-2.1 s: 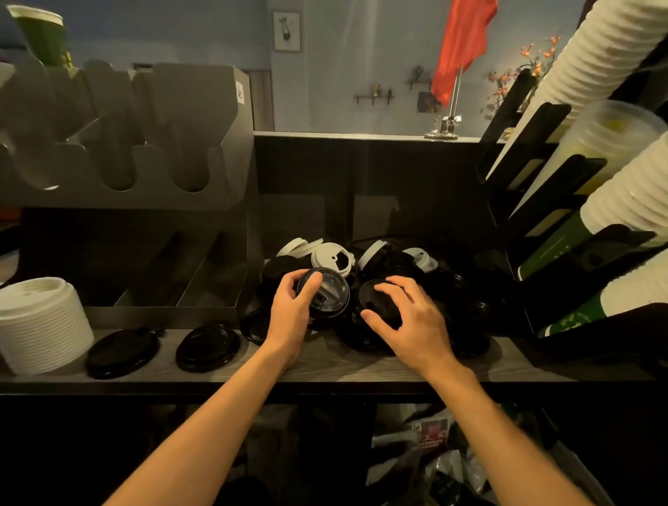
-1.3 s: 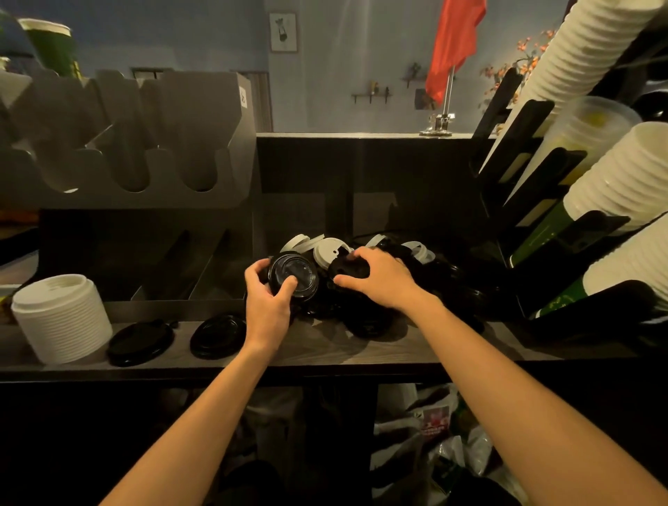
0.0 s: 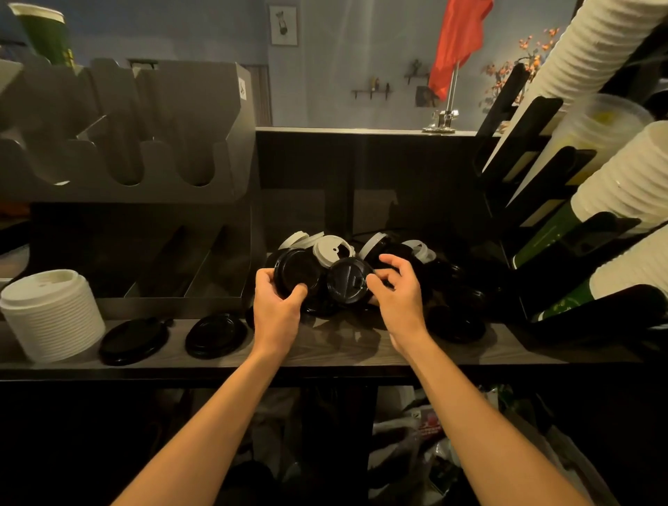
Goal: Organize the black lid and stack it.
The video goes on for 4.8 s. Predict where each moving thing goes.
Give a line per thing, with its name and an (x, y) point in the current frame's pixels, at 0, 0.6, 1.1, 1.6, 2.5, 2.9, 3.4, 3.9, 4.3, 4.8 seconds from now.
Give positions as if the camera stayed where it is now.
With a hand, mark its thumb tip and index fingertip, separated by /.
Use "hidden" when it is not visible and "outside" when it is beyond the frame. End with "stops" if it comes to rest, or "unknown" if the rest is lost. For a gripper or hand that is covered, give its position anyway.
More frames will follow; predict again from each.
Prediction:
black cup lid stack: (297, 273) (309, 279) (321, 288) (279, 270) (282, 278) (343, 283) (349, 288) (361, 290) (405, 288) (394, 295)
black cup lid: (350, 281) (335, 287) (322, 287) hidden hidden hidden hidden hidden hidden hidden
black cup lid: hidden hidden hidden hidden (338, 265) (353, 269) (349, 286) (361, 289) hidden hidden
black cup lid: (457, 323) (457, 323) (457, 323) (457, 323) (457, 323) (457, 323) (457, 323) (457, 323) (450, 312) (446, 299)
left hand: (304, 282)/(291, 274) (294, 271)/(307, 280) (316, 287)/(306, 277) (276, 266)/(265, 259) (281, 277)/(275, 274) (329, 263)/(333, 275) (345, 278)/(339, 274) (359, 283)/(352, 276) (405, 280)/(395, 273) (395, 287)/(387, 285)
right hand: (368, 276)/(379, 256) (348, 283)/(354, 283) (333, 291)/(340, 276) (335, 278)/(332, 274) (365, 256)/(367, 245) (375, 271)/(376, 251) (367, 278)/(368, 261) (377, 279)/(381, 267) (433, 307)/(438, 297) (464, 276)/(462, 264)

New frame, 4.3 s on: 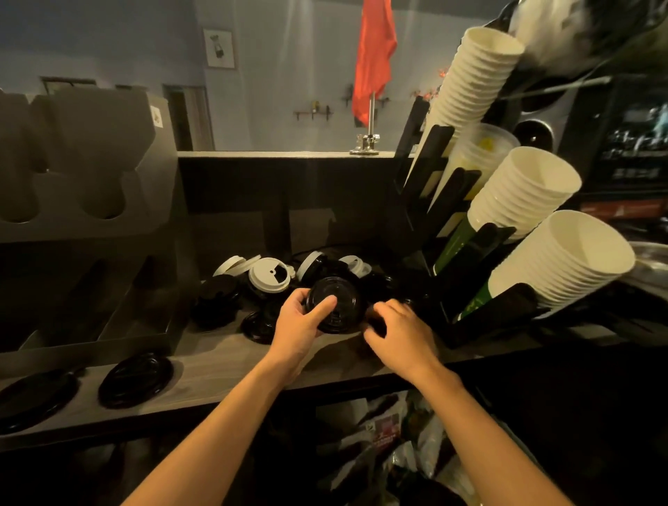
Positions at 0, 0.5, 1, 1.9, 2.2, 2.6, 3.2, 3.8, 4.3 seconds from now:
black cup lid stack: (335, 305) (327, 313) (322, 309) (333, 309) (337, 311) (336, 310) (339, 308) (339, 298) (334, 299)
black cup lid: (380, 323) (375, 312) (358, 312) (334, 307) (337, 309) (336, 308) (339, 306) (339, 296) hidden
left hand: (334, 297)/(326, 291) (327, 305)/(320, 303) (323, 296)/(317, 299) (334, 306)/(325, 304) (332, 304)/(327, 300) (329, 298)/(328, 298) (337, 303)/(330, 295) (335, 290)/(337, 286) (331, 293)/(325, 283)
right hand: (364, 320)/(368, 310) (388, 288)/(386, 276) (367, 293)/(379, 292) (344, 294)/(351, 315) (345, 295)/(350, 289) (351, 294)/(351, 288) (345, 303)/(357, 283) (363, 290)/(363, 291) (375, 310)/(379, 290)

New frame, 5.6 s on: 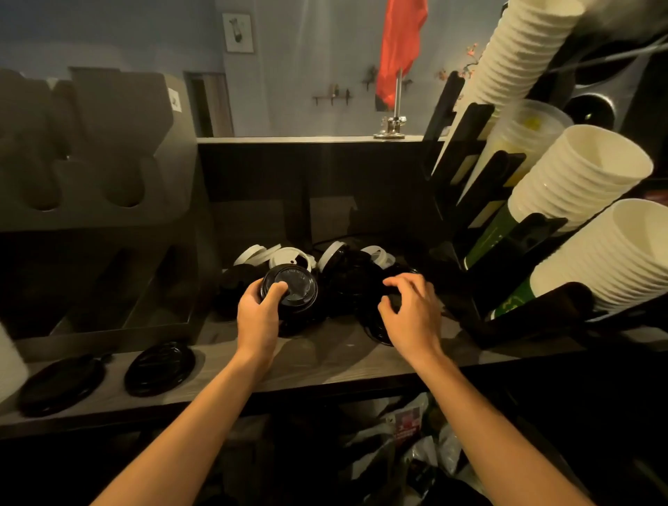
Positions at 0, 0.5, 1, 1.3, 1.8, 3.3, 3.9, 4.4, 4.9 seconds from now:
black cup lid stack: (289, 293) (253, 298) (257, 301) (257, 302) (254, 300) (272, 292) (284, 300) (270, 296) (285, 275)
black cup lid: hidden hidden hidden hidden (310, 305) (277, 283) (284, 297) hidden hidden
left hand: (287, 280)/(288, 276) (243, 282)/(235, 274) (248, 286)/(238, 279) (249, 286)/(237, 279) (245, 284)/(234, 278) (279, 287)/(264, 281) (281, 293)/(279, 285) (267, 285)/(266, 281) (285, 261)/(279, 256)
right hand: (382, 297)/(385, 283) (290, 330)/(286, 291) (315, 287)/(309, 267) (330, 292)/(312, 279) (292, 307)/(295, 304) (294, 297)/(288, 261) (296, 286)/(296, 264) (311, 309)/(317, 288) (308, 313)/(312, 271)

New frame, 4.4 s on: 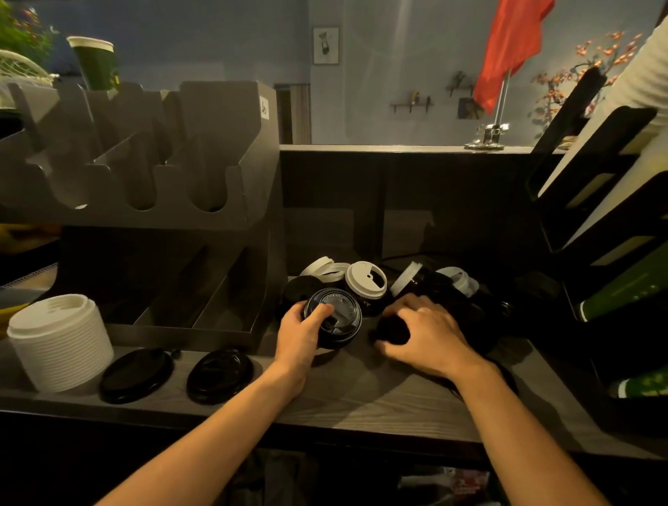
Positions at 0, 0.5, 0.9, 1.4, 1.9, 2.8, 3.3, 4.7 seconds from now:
black cup lid stack: (333, 316) (351, 295) (340, 290) (345, 294) (352, 299) (343, 294) (356, 307) (377, 301)
large black cup lid: (394, 331) (387, 329) (388, 315) (357, 354) stops
black cup lid: hidden hidden hidden (389, 319) (391, 327) (396, 292) (373, 304) (377, 299)
left hand: (331, 304)/(330, 299) (353, 280)/(347, 273) (335, 278)/(330, 273) (344, 282)/(341, 277) (350, 288)/(345, 283) (347, 276)/(337, 274) (351, 276)/(357, 279) (376, 305)/(371, 279)
right hand: (375, 338)/(384, 313) (372, 341)/(380, 294) (366, 334)/(386, 287) (387, 330)/(381, 291) (381, 341)/(386, 293) (381, 311)/(411, 258) (372, 326)/(383, 270) (392, 288)/(392, 270)

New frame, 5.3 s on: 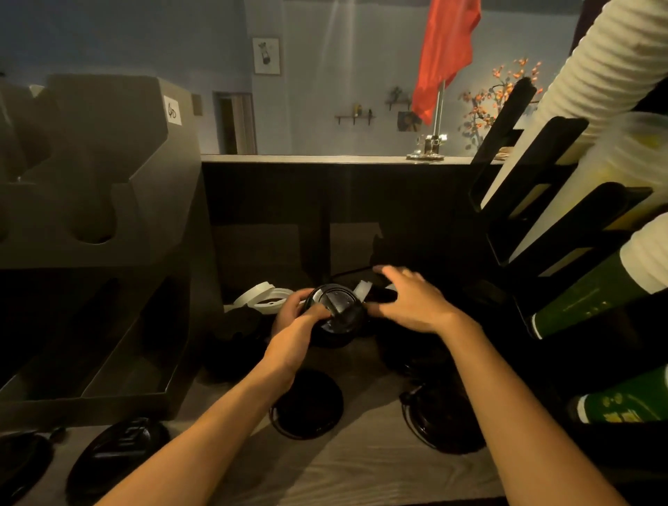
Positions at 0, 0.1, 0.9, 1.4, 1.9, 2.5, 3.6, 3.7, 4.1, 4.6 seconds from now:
black cup lid stack: (334, 313) (331, 314) (324, 307) (324, 305) (324, 305) (318, 301) (323, 306) (323, 305) (322, 303) (302, 300)
black cup lid: (382, 294) (376, 305) (365, 315) (373, 313) (374, 294) (397, 327) hidden hidden hidden hidden
black cup lid: hidden hidden hidden hidden hidden hidden (393, 293) (395, 294) (397, 295) (357, 304)
left hand: (328, 309)/(326, 290) (323, 307)/(322, 291) (317, 302)/(319, 290) (315, 299)/(317, 286) (319, 295)/(316, 281) (308, 295)/(303, 277) (314, 299)/(312, 282) (313, 299)/(312, 282) (312, 298)/(309, 279) (295, 291)/(293, 280)
right hand: (363, 305)/(376, 267) (357, 322)/(370, 276) (340, 334)/(350, 271) (363, 305)/(365, 261) (390, 275)/(385, 262) (372, 290)/(368, 279) (386, 285)/(391, 272) (391, 280)/(394, 272) (402, 278)/(401, 267) (341, 311)/(335, 301)

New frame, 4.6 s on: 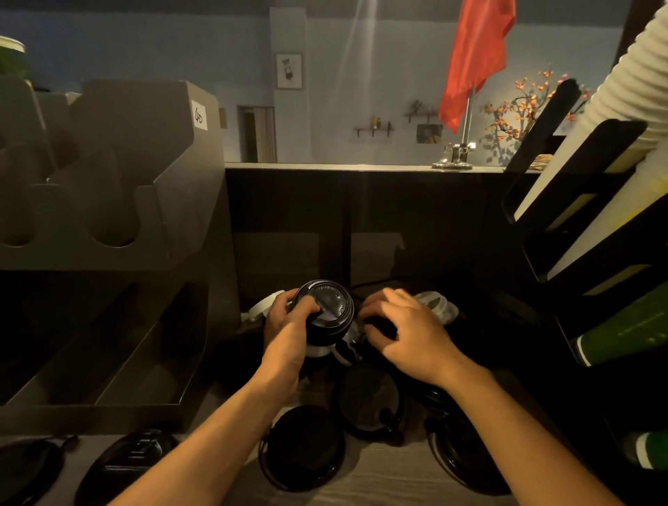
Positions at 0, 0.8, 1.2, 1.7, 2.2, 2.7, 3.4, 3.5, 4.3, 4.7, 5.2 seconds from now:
black cup lid stack: (323, 311) (333, 316) (334, 309) (234, 382) (149, 438) (154, 439) (152, 442) (153, 443) (136, 440) stops
large black cup lid: (302, 448) (302, 448) (302, 448) (302, 448) (302, 448) (302, 448) (302, 448) (302, 448) (302, 448) (303, 436) (312, 393)
black cup lid: (380, 318) (369, 310) (332, 310) hidden hidden hidden hidden hidden hidden hidden hidden
left hand: (316, 302)/(314, 290) (327, 311)/(325, 286) (327, 322)/(303, 295) (180, 392)/(180, 355) (62, 440)/(103, 401) (93, 456)/(86, 413) (98, 448)/(92, 415) (97, 447)/(94, 414) (214, 432)/(213, 393) (280, 427)/(279, 391) (308, 396)/(287, 360)
right hand: (363, 324)/(357, 313) (365, 295)/(360, 280) (338, 305)/(345, 278) (226, 380)/(215, 344) (135, 431)/(143, 401) (142, 426)/(156, 418) (150, 421)/(161, 469) (146, 423)/(163, 431) (226, 419)/(235, 397) (269, 489)/(293, 392) (334, 414)/(352, 350)

